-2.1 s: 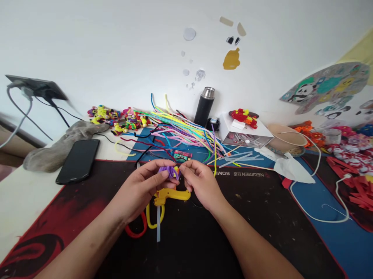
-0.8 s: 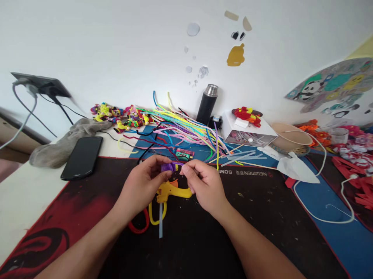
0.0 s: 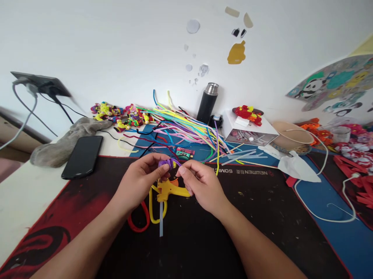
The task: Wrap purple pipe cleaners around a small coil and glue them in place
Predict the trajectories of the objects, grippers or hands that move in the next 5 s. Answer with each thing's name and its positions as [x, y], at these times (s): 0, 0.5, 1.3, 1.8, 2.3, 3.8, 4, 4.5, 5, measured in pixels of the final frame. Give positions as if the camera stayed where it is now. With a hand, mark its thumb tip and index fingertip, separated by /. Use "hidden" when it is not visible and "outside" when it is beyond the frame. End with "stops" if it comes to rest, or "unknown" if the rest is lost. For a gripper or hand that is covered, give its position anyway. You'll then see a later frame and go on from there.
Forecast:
purple pipe cleaner coil with yellow end: [167, 164] [171, 171] [166, 164] [167, 162] [169, 167] [167, 183] [168, 184] [167, 179] [163, 172]
left hand: [174, 164]/[171, 161] [173, 172]/[172, 172] [172, 165]/[164, 164] [168, 160]/[161, 160] [171, 162]/[164, 166] [178, 187]/[169, 182] [177, 188]/[171, 183] [176, 182]/[175, 179] [173, 173]/[171, 172]
right hand: [178, 167]/[178, 177] [180, 166]/[183, 180] [176, 170]/[178, 183] [171, 176]/[171, 187] [170, 176]/[170, 186] [177, 178]/[169, 179] [177, 175]/[170, 175] [178, 175]/[171, 174] [178, 173]/[172, 172]

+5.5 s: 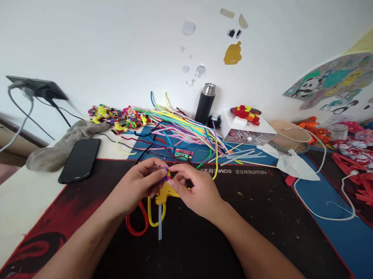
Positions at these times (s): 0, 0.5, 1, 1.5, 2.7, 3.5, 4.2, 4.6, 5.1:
purple pipe cleaner coil with yellow end: [166, 173] [168, 178] [168, 184] [168, 183] [142, 153] [145, 156] [151, 160] stops
yellow hot glue gun: [166, 191] [166, 191] [166, 191] [166, 191] [165, 188] [184, 159] [183, 163] stops
left hand: [172, 169]/[167, 170] [175, 170]/[171, 177] [175, 175]/[170, 185] [176, 173]/[169, 183] [143, 144]/[145, 154] [146, 146]/[148, 158] [154, 149]/[153, 165] stops
right hand: [169, 180]/[167, 171] [172, 177]/[170, 169] [174, 178]/[170, 179] [177, 176]/[174, 182] [172, 196]/[169, 187] [183, 161]/[181, 172] [179, 168]/[177, 177] [179, 170]/[176, 171] [179, 171]/[183, 185]

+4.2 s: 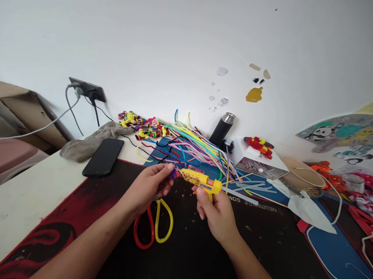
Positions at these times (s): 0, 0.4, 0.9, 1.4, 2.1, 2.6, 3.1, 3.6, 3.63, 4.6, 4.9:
right hand: [198, 186]/[191, 194] [197, 188]/[190, 187] [196, 189]/[196, 204] [198, 189]/[196, 199] [197, 189]/[195, 204] [198, 189]/[194, 200] [198, 188]/[193, 195] [199, 189]/[194, 195] [199, 189]/[194, 194] [198, 189]/[193, 186] [199, 189]/[194, 187]

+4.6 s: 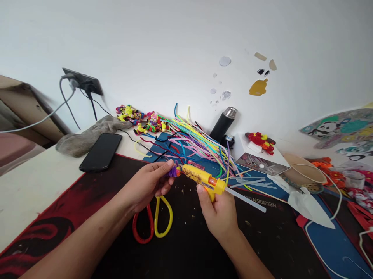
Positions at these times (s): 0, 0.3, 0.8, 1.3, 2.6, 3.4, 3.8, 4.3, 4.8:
purple pipe cleaner coil with yellow end: [174, 171] [174, 171] [174, 170] [172, 169] [170, 164] [184, 183] [185, 187] stops
yellow hot glue gun: [205, 179] [204, 179] [203, 180] [202, 180] [180, 193] [189, 203] stops
left hand: [180, 161]/[173, 177] [180, 160]/[173, 175] [180, 160]/[174, 174] [180, 163]/[177, 168] [174, 155]/[168, 169] [191, 172]/[182, 189] [194, 176]/[187, 193] [193, 174]/[185, 193] [194, 173]/[183, 196]
right hand: [199, 185]/[193, 182] [199, 185]/[194, 183] [198, 185]/[194, 181] [197, 183]/[194, 187] [182, 202]/[183, 190] [185, 191]/[186, 175] [184, 194]/[183, 179] [184, 190]/[184, 182] [185, 191]/[185, 183]

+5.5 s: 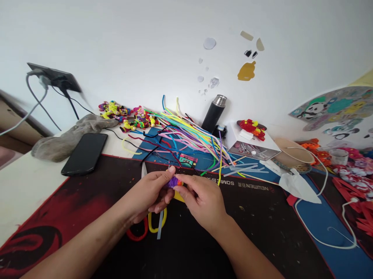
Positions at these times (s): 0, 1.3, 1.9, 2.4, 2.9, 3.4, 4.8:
purple pipe cleaner coil with yellow end: [175, 182] [175, 183] [176, 182] [176, 180] [173, 176] [171, 172] [176, 176]
left hand: [183, 168]/[172, 193] [184, 179]/[178, 191] [186, 181]/[174, 191] [184, 180]/[176, 189] [183, 175]/[177, 185] [179, 173]/[179, 168] [183, 175]/[183, 171]
right hand: [176, 184]/[173, 178] [179, 186]/[175, 181] [178, 184]/[173, 178] [179, 183]/[174, 176] [178, 185]/[172, 180] [183, 175]/[180, 170] [183, 174]/[185, 179]

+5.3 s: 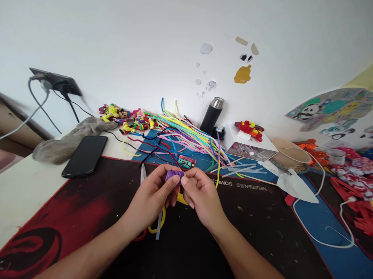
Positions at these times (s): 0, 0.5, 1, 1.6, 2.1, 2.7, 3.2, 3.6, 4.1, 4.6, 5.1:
left hand: [184, 173]/[181, 176] [185, 179]/[182, 178] [187, 181]/[183, 168] [186, 183]/[184, 174] [184, 182]/[180, 173] [178, 173]/[174, 166] [178, 175]/[175, 169] [178, 177]/[175, 171] [180, 175]/[176, 168] [182, 175]/[180, 172] [179, 177]/[179, 171]
right hand: [181, 175]/[184, 182] [180, 177]/[185, 183] [183, 175]/[186, 182] [183, 175]/[186, 183] [183, 175]/[185, 182] [183, 175]/[183, 172] [184, 173]/[181, 171] [183, 175]/[184, 175] [185, 173]/[181, 175] [179, 177]/[178, 175] [179, 176]/[176, 175]

